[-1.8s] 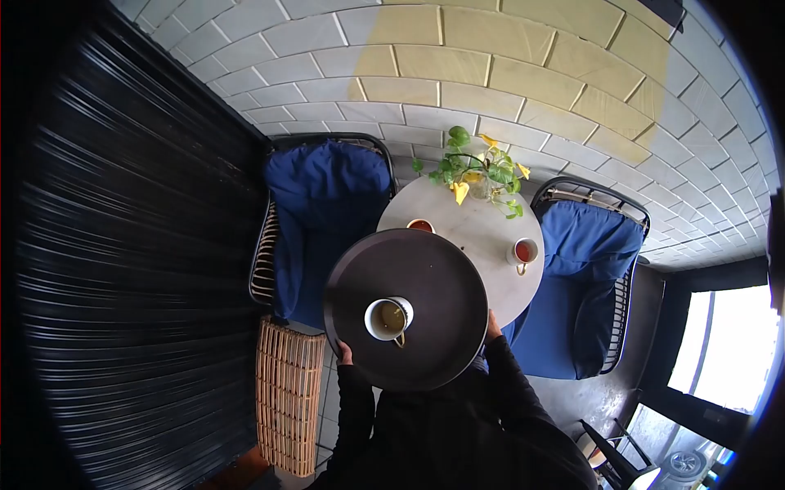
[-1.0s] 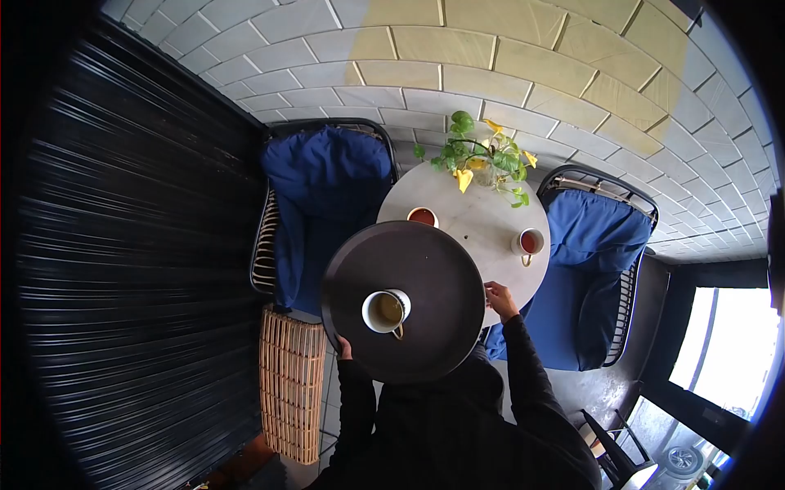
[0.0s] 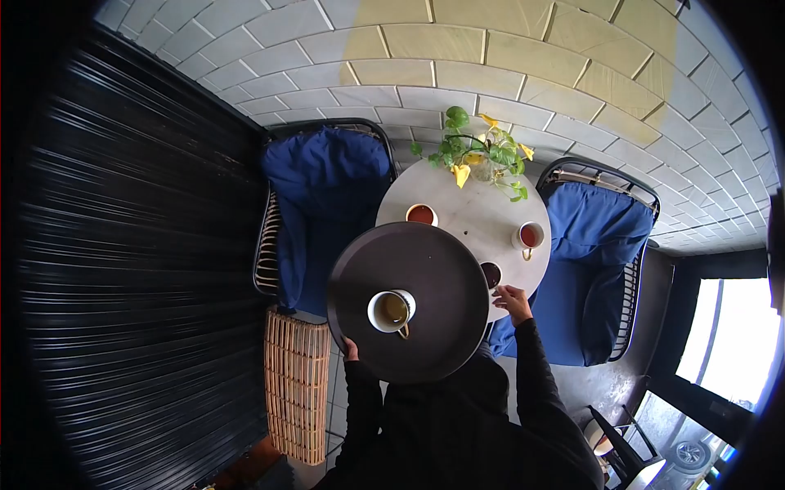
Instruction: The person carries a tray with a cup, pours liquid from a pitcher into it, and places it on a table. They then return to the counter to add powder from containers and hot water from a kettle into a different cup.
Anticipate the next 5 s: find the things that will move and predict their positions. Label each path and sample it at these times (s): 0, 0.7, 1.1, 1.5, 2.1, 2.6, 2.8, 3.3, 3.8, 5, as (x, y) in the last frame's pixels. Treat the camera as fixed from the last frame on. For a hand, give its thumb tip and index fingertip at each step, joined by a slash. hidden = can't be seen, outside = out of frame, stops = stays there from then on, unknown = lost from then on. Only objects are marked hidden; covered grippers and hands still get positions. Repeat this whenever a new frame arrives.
white cup with gold handle: hidden hidden (398, 308) (432, 292) (458, 278) stops
white mug with white handle: (488, 276) (488, 276) (488, 276) (488, 276) (488, 276) (488, 276) (488, 276) (488, 276) (504, 278) outside
right hand: (499, 284)/(493, 289) (482, 270)/(486, 264) (397, 327)/(398, 284) (423, 307)/(432, 265) (444, 285)/(461, 259) (445, 284)/(464, 259) (449, 289)/(469, 261) (501, 294)/(508, 281) (502, 292)/(499, 299) outside

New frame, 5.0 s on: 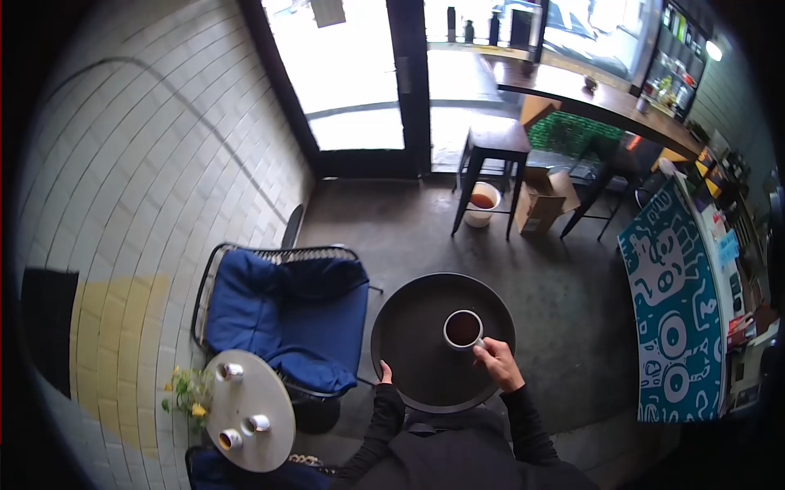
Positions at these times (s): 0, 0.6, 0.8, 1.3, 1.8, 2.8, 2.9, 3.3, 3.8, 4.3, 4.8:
round dark serving tray: hidden (500, 280) (507, 254) (462, 225) (467, 259) (498, 278) (499, 281) (495, 271) (482, 267) (522, 221) (590, 271)
white mug with white handle: (462, 330) (533, 243) (529, 214) (515, 168) (491, 194) (490, 192) (490, 191) (492, 185) (495, 177) (531, 189) (616, 234)
right hand: (477, 343)/(479, 352) (539, 263)/(537, 277) (535, 234)/(534, 245) (525, 182)/(526, 191) (499, 202)/(500, 208) (495, 195)/(496, 193) (497, 194)/(497, 192) (496, 190)/(498, 189) (502, 187)/(503, 191) (539, 206)/(538, 213) (610, 254)/(608, 258)

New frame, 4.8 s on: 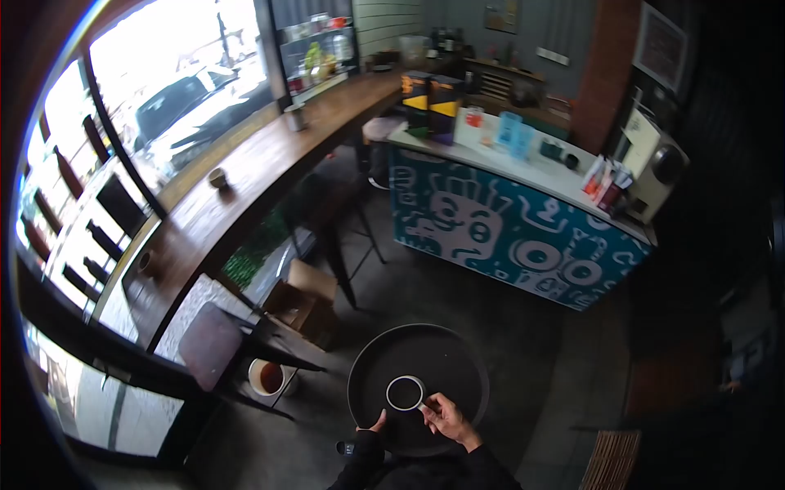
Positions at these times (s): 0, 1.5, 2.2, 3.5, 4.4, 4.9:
round dark serving tray: (418, 390) (623, 309) (664, 296) (668, 222) (635, 172) (603, 150)
white mug with white handle: (406, 393) (619, 308) (659, 295) (665, 223) (634, 172) (601, 152)
left hand: (387, 411)/(376, 408) (615, 283)/(602, 281) (639, 282)/(627, 281) (658, 220)/(652, 225) (631, 165)/(628, 170) (602, 148)/(598, 153)
right hand: (423, 406)/(425, 406) (641, 349)/(634, 354) (690, 313)/(685, 316) (683, 224)/(679, 230) (647, 173)/(644, 179) (607, 147)/(606, 152)

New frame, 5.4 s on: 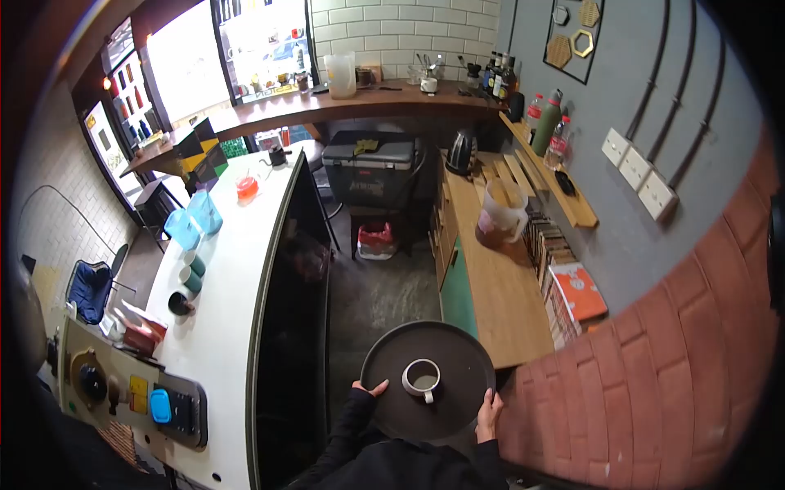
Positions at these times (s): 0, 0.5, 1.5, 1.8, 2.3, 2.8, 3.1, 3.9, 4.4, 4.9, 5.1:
round dark serving tray: (428, 380) (456, 300) (506, 294) (504, 296) (499, 295) (499, 295) (499, 295) hidden hidden hidden hidden
white mug with white handle: (422, 377) (453, 296) (499, 294) (499, 294) (501, 290) (451, 258) (335, 242) (230, 262) (218, 260) (206, 309) (195, 331)
left hand: (387, 380)/(374, 379) (431, 274)/(412, 276) (475, 274)/(467, 277) (467, 279)/(460, 279) (450, 285)/(444, 287) (370, 262)/(372, 264) (309, 251)/(311, 251) (233, 271)/(220, 277) (231, 271)/(222, 279) (213, 306)/(198, 320) (204, 322)/(185, 339)
right hand: (491, 388)/(487, 391) (495, 336)/(491, 346) (514, 312)/(514, 314) (502, 300)/(494, 304) (493, 292)/(489, 296) (445, 263)/(443, 267) (338, 246)/(338, 252) (233, 250)/(243, 256) (223, 249)/(235, 251) (210, 297)/(222, 299) (201, 321)/(212, 324)

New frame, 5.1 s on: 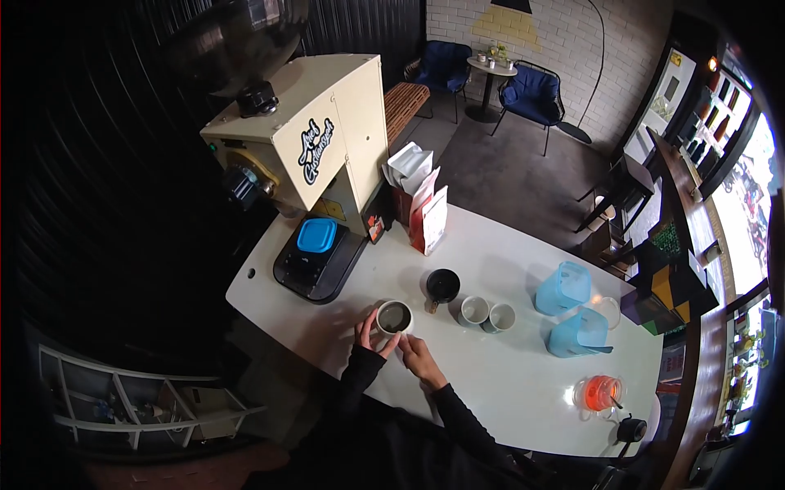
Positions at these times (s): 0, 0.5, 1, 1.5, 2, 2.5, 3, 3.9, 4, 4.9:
white mug with white handle: (392, 318) (391, 283) (408, 275) (410, 275) (413, 277) (416, 279) stops
teal cup with white interior: (500, 317) (500, 317) (500, 317) (501, 318) (501, 318) (501, 317) (502, 320) (499, 353) (499, 353) (545, 386)
left hand: (399, 337)/(377, 307) (400, 292)/(378, 265) (419, 283)/(397, 261) (420, 283)/(399, 261) unknown
right hand: (401, 333)/(398, 344) (430, 353)/(435, 349) (502, 341)/(520, 331) (490, 329)/(518, 310) (490, 326)/(515, 308) (490, 325)/(515, 308) (490, 328)/(517, 312) (491, 373)/(519, 358) (499, 381)/(524, 368) (603, 417)/(612, 418)

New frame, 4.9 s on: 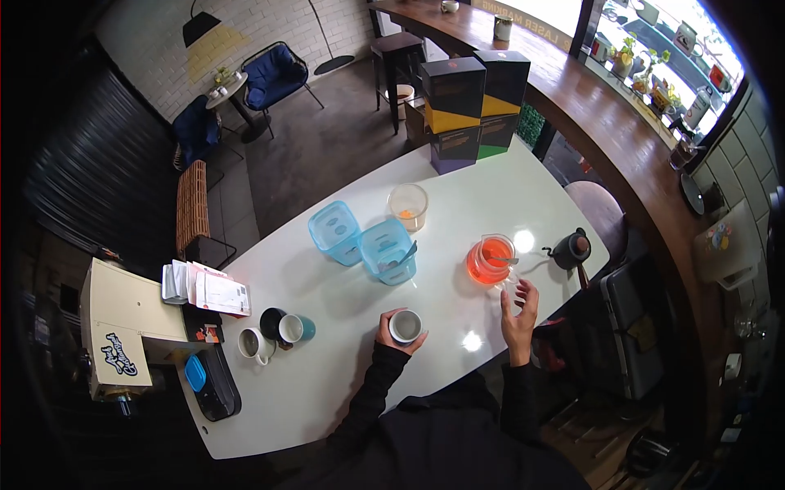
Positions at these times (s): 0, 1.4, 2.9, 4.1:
teal cup with white interior: (405, 326) (434, 311) (424, 301) (424, 301)
blue plastic container with scoop: (388, 252) (388, 252) (399, 252) (433, 219)
left hand: (425, 330)/(399, 309) (450, 314)/(431, 292) (405, 279)/(381, 258) (410, 304)/(397, 243)
right hand: (505, 290)/(521, 278) (506, 259)/(519, 271) unknown

